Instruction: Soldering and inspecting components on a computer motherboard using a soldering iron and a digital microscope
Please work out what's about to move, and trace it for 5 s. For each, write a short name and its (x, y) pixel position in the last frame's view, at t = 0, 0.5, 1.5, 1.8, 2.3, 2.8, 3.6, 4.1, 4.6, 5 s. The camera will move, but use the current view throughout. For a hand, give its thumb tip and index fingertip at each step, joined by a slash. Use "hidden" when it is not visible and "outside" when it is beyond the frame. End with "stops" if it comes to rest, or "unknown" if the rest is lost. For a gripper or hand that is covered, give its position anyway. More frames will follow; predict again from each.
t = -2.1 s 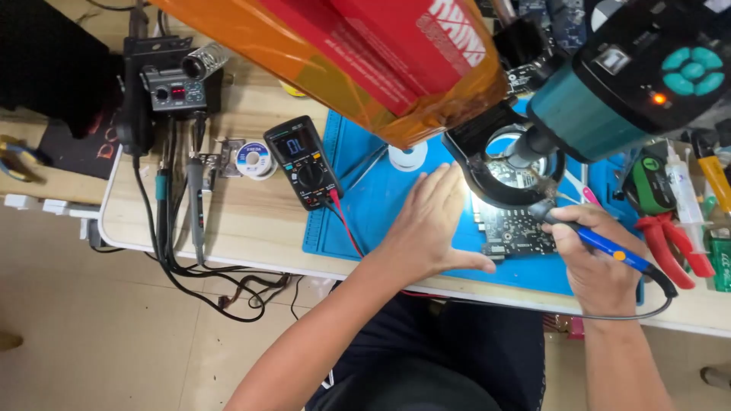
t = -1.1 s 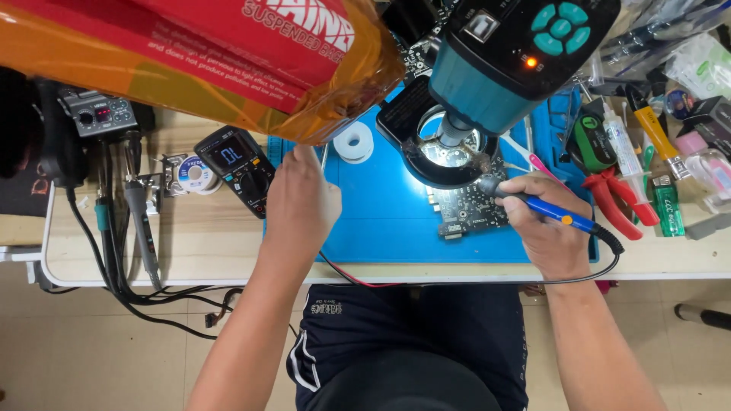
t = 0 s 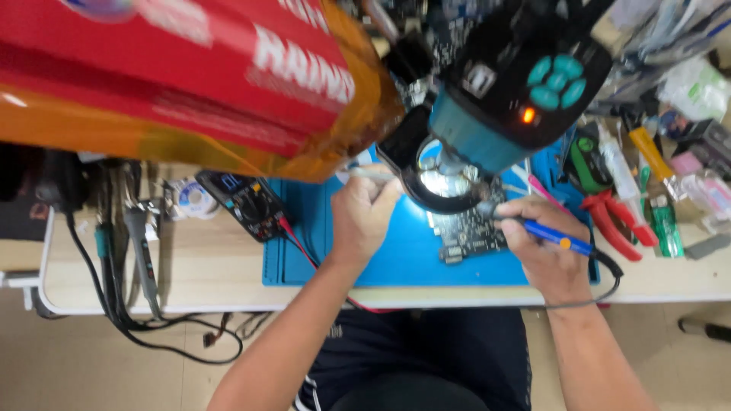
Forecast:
right hand: (502, 215)/(497, 213) (502, 218)/(491, 222) (494, 226)/(495, 235) stops

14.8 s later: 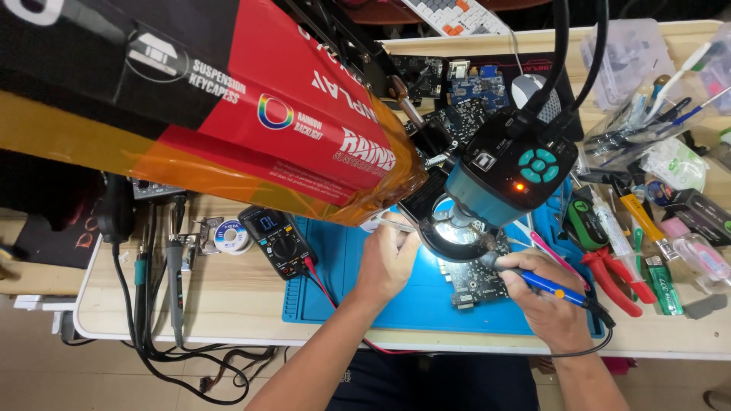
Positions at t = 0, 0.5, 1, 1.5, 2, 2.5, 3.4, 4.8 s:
blue-handled soldering iron: (544, 284) (545, 283) (544, 283) (546, 283) (545, 283) (545, 282) (546, 284) (564, 294)
right hand: (503, 275)/(501, 280) (502, 274)/(506, 278) (502, 275)/(502, 280) (502, 274)/(503, 279) (503, 274)/(503, 279) (501, 275)/(500, 277) (500, 276)/(501, 277) (525, 274)/(521, 261)

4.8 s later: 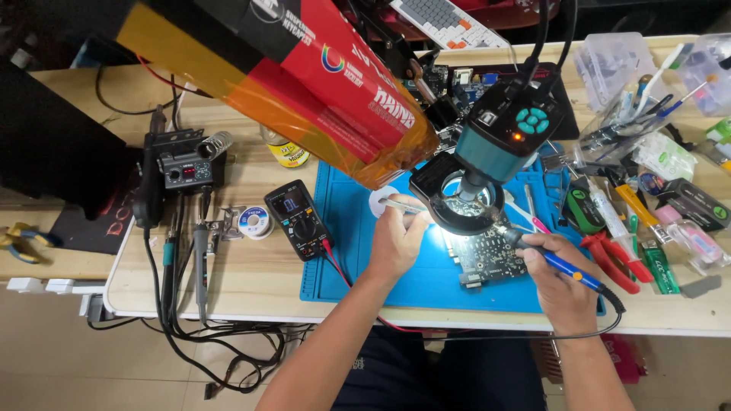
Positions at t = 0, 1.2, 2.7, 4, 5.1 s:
left hand: (425, 213)/(421, 211) (419, 204)/(417, 193) (422, 208)/(415, 230) (415, 209)/(415, 223) (416, 222)/(421, 208)

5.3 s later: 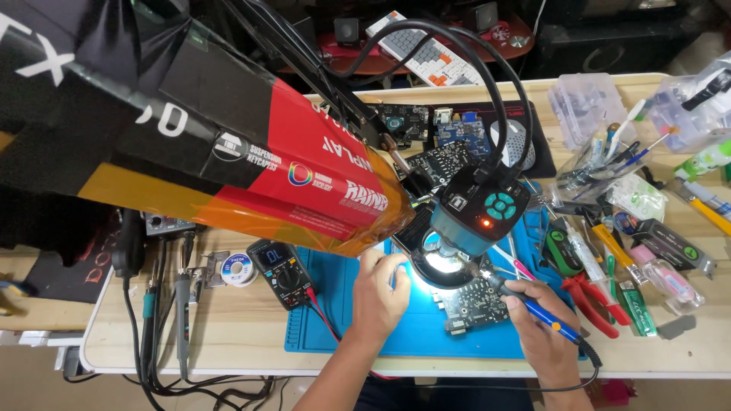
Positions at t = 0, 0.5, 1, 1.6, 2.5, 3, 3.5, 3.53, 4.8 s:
left hand: (399, 269)/(406, 257) (458, 330)/(411, 263) (458, 355)/(434, 247) (456, 345)/(428, 254) (456, 344)/(418, 266) (456, 346)/(426, 268) (456, 346)/(423, 283) (456, 346)/(424, 280) (455, 346)/(432, 265)

